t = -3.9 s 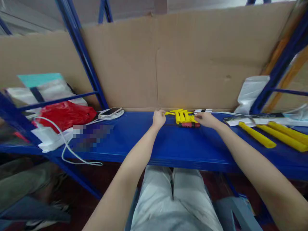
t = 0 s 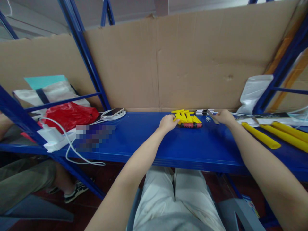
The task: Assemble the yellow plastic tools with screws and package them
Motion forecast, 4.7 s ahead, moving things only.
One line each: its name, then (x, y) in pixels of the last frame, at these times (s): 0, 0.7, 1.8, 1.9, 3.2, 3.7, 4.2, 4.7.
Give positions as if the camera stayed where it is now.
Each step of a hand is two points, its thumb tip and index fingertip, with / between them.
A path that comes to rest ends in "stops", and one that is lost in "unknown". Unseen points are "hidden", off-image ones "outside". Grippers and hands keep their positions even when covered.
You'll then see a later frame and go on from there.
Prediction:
left hand: (178, 120)/(175, 120) (179, 121)/(176, 115) (179, 121)/(177, 114) (179, 121)/(177, 114) (183, 119)/(183, 112) (182, 120)/(187, 113) stops

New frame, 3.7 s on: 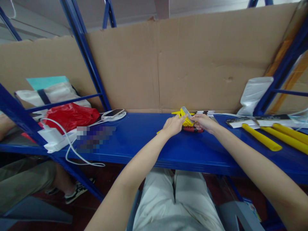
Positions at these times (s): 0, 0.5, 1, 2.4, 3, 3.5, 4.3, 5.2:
yellow T-shaped scraper handle: (180, 119) (175, 124) (173, 123) (176, 124) (177, 124) (177, 126) stops
metal scraper blade: (188, 114) (187, 115) (188, 115) (187, 115) (194, 118) (195, 120) (194, 121) hidden
yellow plastic clamp plate: hidden hidden hidden hidden hidden hidden (209, 115) (197, 119)
left hand: (182, 121)/(187, 115) (183, 122)/(187, 116) (182, 122)/(188, 117) (185, 119)/(188, 112) (187, 121)/(190, 114) (188, 124)/(192, 117) stops
right hand: (187, 117)/(192, 120) (189, 119)/(192, 120) (190, 120)/(192, 120) (208, 118)/(206, 121) (198, 122)/(200, 123) (199, 122)/(199, 125) (211, 108)/(211, 109) (193, 113)/(198, 117)

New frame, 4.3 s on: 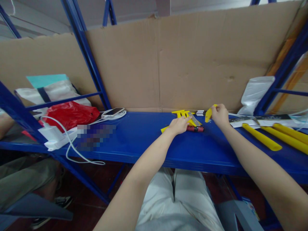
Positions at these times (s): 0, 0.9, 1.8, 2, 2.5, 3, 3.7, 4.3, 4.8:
yellow plastic clamp plate: (209, 114) (198, 119) (198, 121) (198, 121) (194, 117) (194, 117) (195, 120) (195, 120) (197, 123)
right hand: (212, 107)/(211, 108) (193, 113)/(198, 116) (191, 114)/(198, 118) (191, 114)/(198, 118) (192, 117)/(197, 119) (190, 117)/(196, 120) (214, 120)/(212, 119) (210, 122)/(210, 123) (207, 121)/(207, 122)

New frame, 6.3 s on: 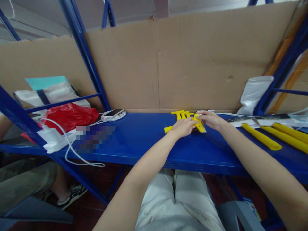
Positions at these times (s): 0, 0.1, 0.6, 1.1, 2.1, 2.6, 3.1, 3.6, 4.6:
yellow T-shaped scraper handle: (182, 127) (181, 127) (178, 124) (176, 124) (173, 120) (175, 131) stops
yellow plastic clamp plate: (200, 124) (199, 123) (192, 116) (191, 117) (177, 104) (182, 115) (184, 115) (185, 115) (186, 114)
small silver screw: hidden hidden hidden hidden hidden hidden hidden (208, 120) (192, 117)
left hand: (194, 126)/(198, 123) (193, 124)/(196, 121) (189, 121)/(189, 112) (184, 122)/(186, 113) (178, 113)/(179, 112) (184, 122)/(184, 120) (185, 123)/(186, 121) (185, 123)/(186, 121) (188, 123)/(188, 122)
right hand: (195, 117)/(197, 114) (194, 116)/(196, 115) (190, 117)/(195, 119) (196, 114)/(198, 119) (210, 122)/(208, 122) (210, 122)/(209, 123) (211, 122)/(209, 124) (211, 122)/(207, 123) (192, 119)/(194, 117)

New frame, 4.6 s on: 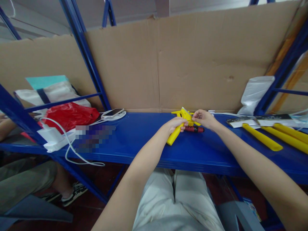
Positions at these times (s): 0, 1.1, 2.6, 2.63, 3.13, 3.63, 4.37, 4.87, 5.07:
yellow plastic clamp plate: (186, 114) (186, 113) (174, 113) stops
red and black screwdriver: (193, 129) (193, 129) (204, 108) (205, 107) (206, 106) (206, 106) (202, 107) stops
left hand: (188, 123)/(188, 122) (189, 120)/(188, 118) (180, 117)/(178, 116) stops
right hand: (192, 119)/(194, 117) (191, 115)/(195, 109) (212, 97)/(214, 102) (214, 96)/(215, 101) (218, 96)/(218, 99) (217, 96)/(217, 98) (211, 102)/(210, 99) (213, 98)/(215, 100) (216, 95)/(214, 100)

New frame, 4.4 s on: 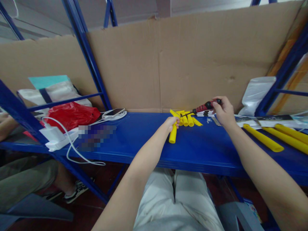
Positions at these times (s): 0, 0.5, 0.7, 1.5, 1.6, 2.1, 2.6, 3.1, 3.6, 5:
right hand: (212, 103)/(211, 100) (214, 98)/(215, 100) (216, 96)/(215, 100) (217, 96)/(216, 101) (215, 97)/(217, 101) (215, 98)/(219, 104) (216, 99)/(219, 102) (217, 96)/(218, 103) (217, 98)/(219, 104) (215, 97)/(218, 104)

